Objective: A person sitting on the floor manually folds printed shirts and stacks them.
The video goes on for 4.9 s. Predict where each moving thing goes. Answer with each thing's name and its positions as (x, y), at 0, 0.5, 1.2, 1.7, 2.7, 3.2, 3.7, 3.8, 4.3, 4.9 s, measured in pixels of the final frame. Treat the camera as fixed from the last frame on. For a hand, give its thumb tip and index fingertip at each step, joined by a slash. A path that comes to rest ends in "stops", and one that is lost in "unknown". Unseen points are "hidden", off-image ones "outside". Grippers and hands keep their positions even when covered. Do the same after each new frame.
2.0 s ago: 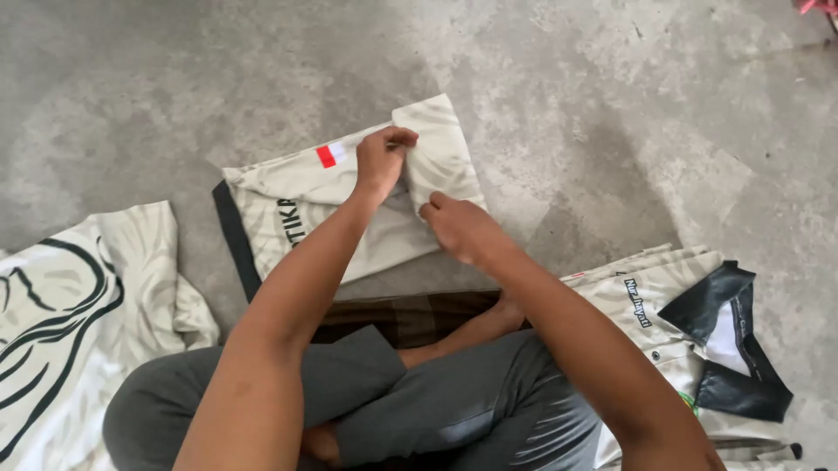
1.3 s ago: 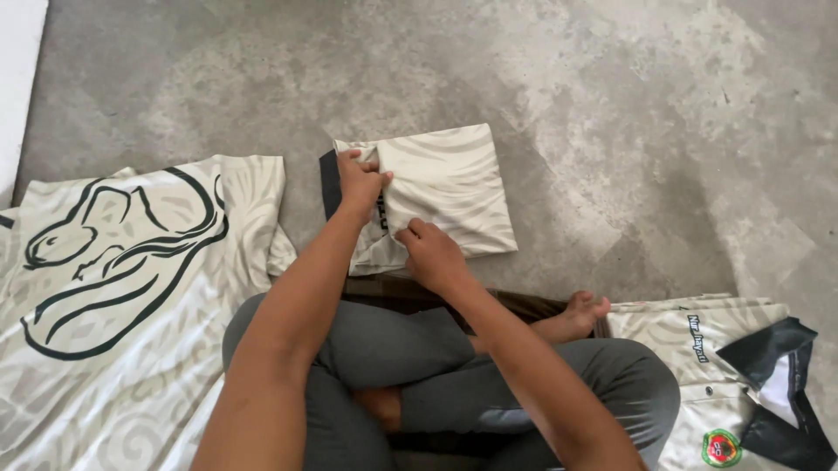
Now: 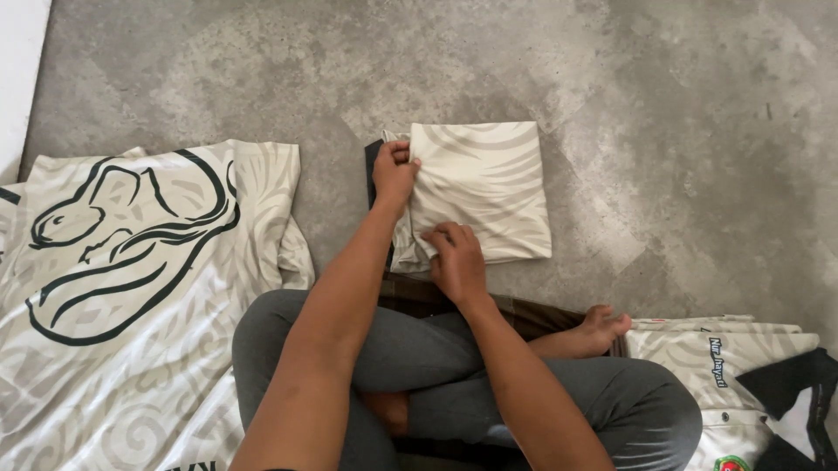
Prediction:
left hand: (417, 163)/(407, 147) (412, 165)/(405, 143) (399, 162)/(396, 144) (401, 137)/(393, 135) (397, 134)/(391, 135) (404, 133)/(398, 132) (406, 133)/(398, 131) (405, 132)/(398, 131) (401, 137)/(403, 131) (399, 142)/(408, 128)
right hand: (442, 256)/(424, 241) (437, 259)/(419, 246) (429, 246)/(414, 240) (411, 259)/(397, 246) (400, 264)/(399, 259) (397, 258)/(400, 261) (395, 251)/(399, 258) (396, 254)/(400, 261) (393, 269)/(401, 265) (393, 271)/(398, 263)

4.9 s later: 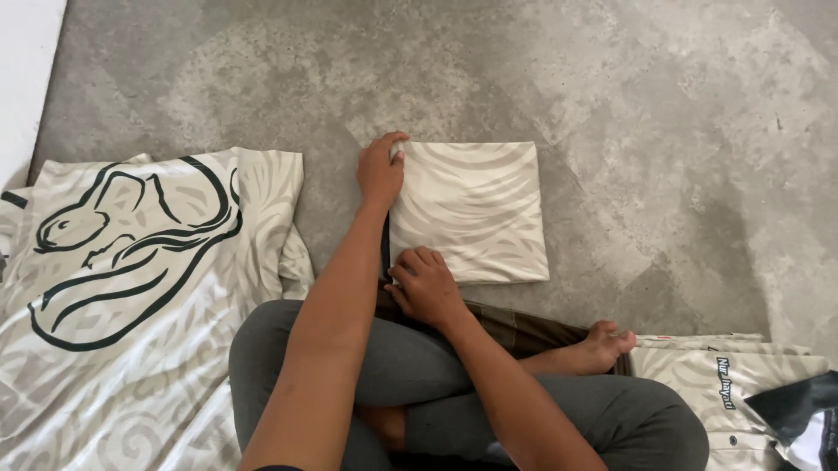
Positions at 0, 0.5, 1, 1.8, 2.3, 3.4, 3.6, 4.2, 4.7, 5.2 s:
cream patterned polo shirt with black collar: (465, 213) (472, 185) (475, 186) (476, 187) (478, 190) (475, 198) stops
left hand: (398, 154)/(407, 140) (381, 171)/(377, 158) (393, 214)/(389, 208) (405, 221)/(391, 198) (410, 237)/(396, 211) (409, 236)/(394, 201) (406, 236)/(413, 219) (396, 243)/(409, 232) (393, 236)/(407, 232) (401, 236)/(412, 236)
right hand: (389, 283)/(394, 276) (447, 278)/(442, 263) (514, 254)/(516, 248) (532, 240)/(547, 233) (541, 241)/(561, 230) (528, 250)/(557, 238) (533, 249)/(535, 237) (531, 274)/(528, 253) (539, 264)/(526, 248) (537, 260)/(522, 248)

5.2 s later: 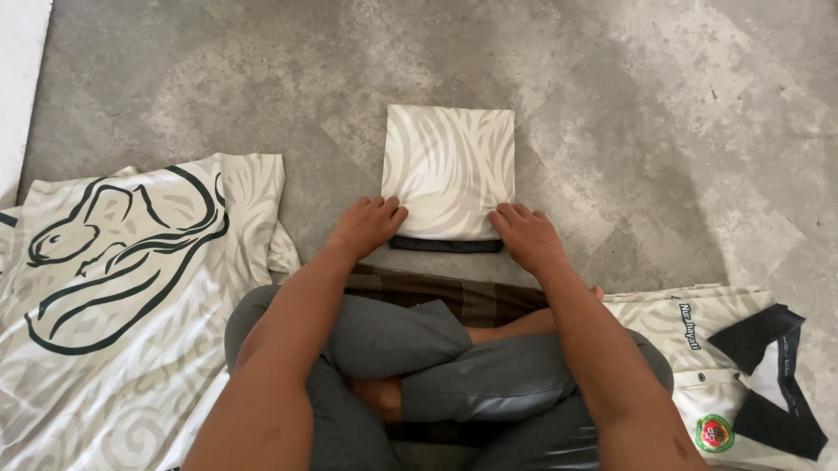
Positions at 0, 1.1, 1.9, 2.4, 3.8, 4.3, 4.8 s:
cream patterned polo shirt with black collar: (448, 178) (454, 200) (448, 196) stops
left hand: (382, 220)/(393, 218) (373, 182)/(381, 184) (395, 151)/(371, 153) (397, 194)/(375, 173) (433, 184)/(424, 131) (441, 195)/(436, 158) (446, 189)/(441, 151)
right hand: (510, 230)/(495, 219) (531, 194)/(527, 197) (523, 166)/(542, 161) (497, 209)/(539, 175) (472, 186)/(476, 147) (464, 194)/(459, 160) (463, 198)/(458, 156)

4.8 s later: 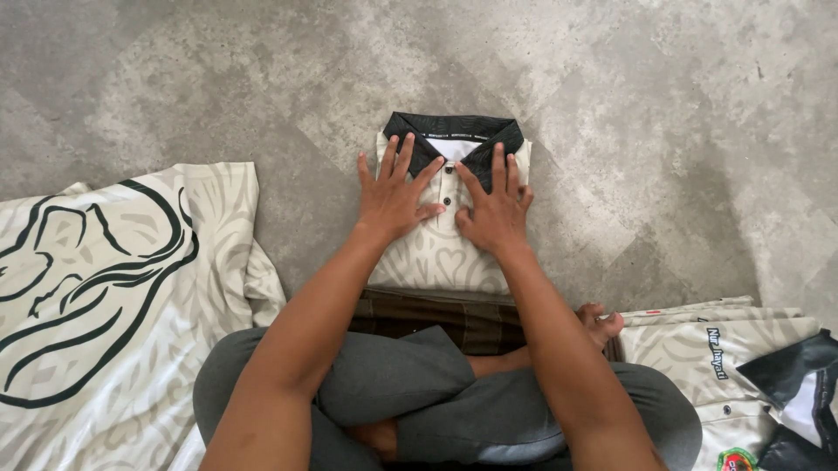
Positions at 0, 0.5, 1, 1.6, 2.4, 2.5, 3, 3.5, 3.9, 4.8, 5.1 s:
left hand: (446, 206)/(439, 160) (443, 201)/(439, 158) (443, 202)/(440, 159) (430, 172)/(411, 137) (388, 153)/(378, 140) (391, 154)/(380, 139) (397, 154)/(383, 132) (420, 170)/(394, 135) (424, 177)/(394, 134) (396, 159)/(379, 147) (404, 153)/(384, 143)
right hand: (466, 212)/(459, 164) (465, 209)/(458, 166) (465, 208)/(461, 165) (480, 179)/(496, 150) (528, 161)/(532, 161) (526, 162)/(533, 162) (529, 164)/(540, 148) (522, 170)/(529, 147) (505, 171)/(527, 139) (515, 170)/(531, 167) (516, 166)/(533, 164)

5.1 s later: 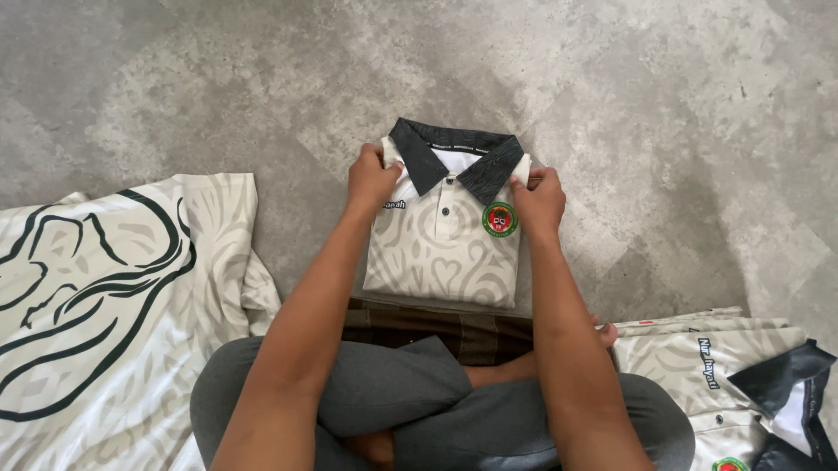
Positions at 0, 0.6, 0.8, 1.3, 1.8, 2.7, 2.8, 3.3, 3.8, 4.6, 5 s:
cream patterned polo shirt with black collar: (446, 217) (451, 220) (450, 220) (454, 215) (525, 224) outside outside outside outside outside outside
left hand: (403, 165)/(384, 155) (401, 148)/(397, 161) (398, 149)/(395, 157) (387, 154)/(384, 134) (425, 176)/(412, 167) outside outside outside outside outside outside
right hand: (512, 179)/(529, 177) (526, 166)/(530, 180) (531, 170)/(539, 191) (554, 177)/(556, 166) (659, 225)/(666, 221) outside outside outside outside outside outside

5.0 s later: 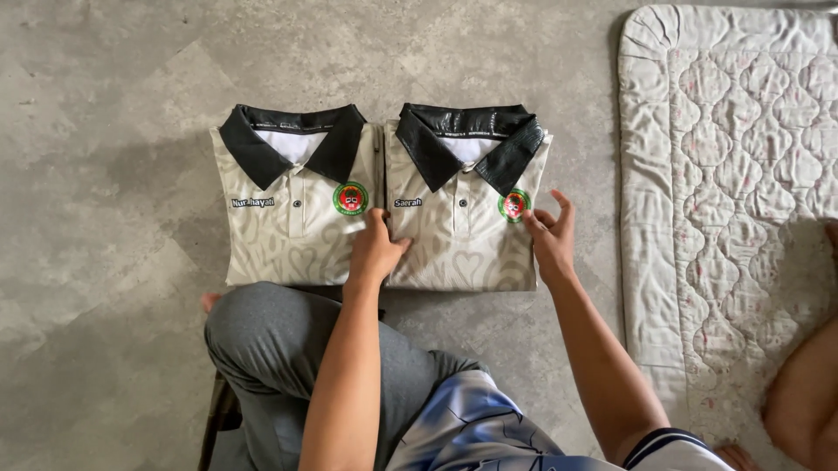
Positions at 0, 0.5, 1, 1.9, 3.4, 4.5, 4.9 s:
left hand: (410, 241)/(386, 219) (497, 275)/(448, 222) (498, 272)/(467, 223) (493, 283)/(444, 231) (509, 297)/(471, 238) outside outside
right hand: (529, 212)/(555, 195) (451, 169)/(455, 130) (428, 151)/(426, 119) (429, 144)/(426, 112) (454, 144)/(446, 109) (230, 378)/(174, 378) outside

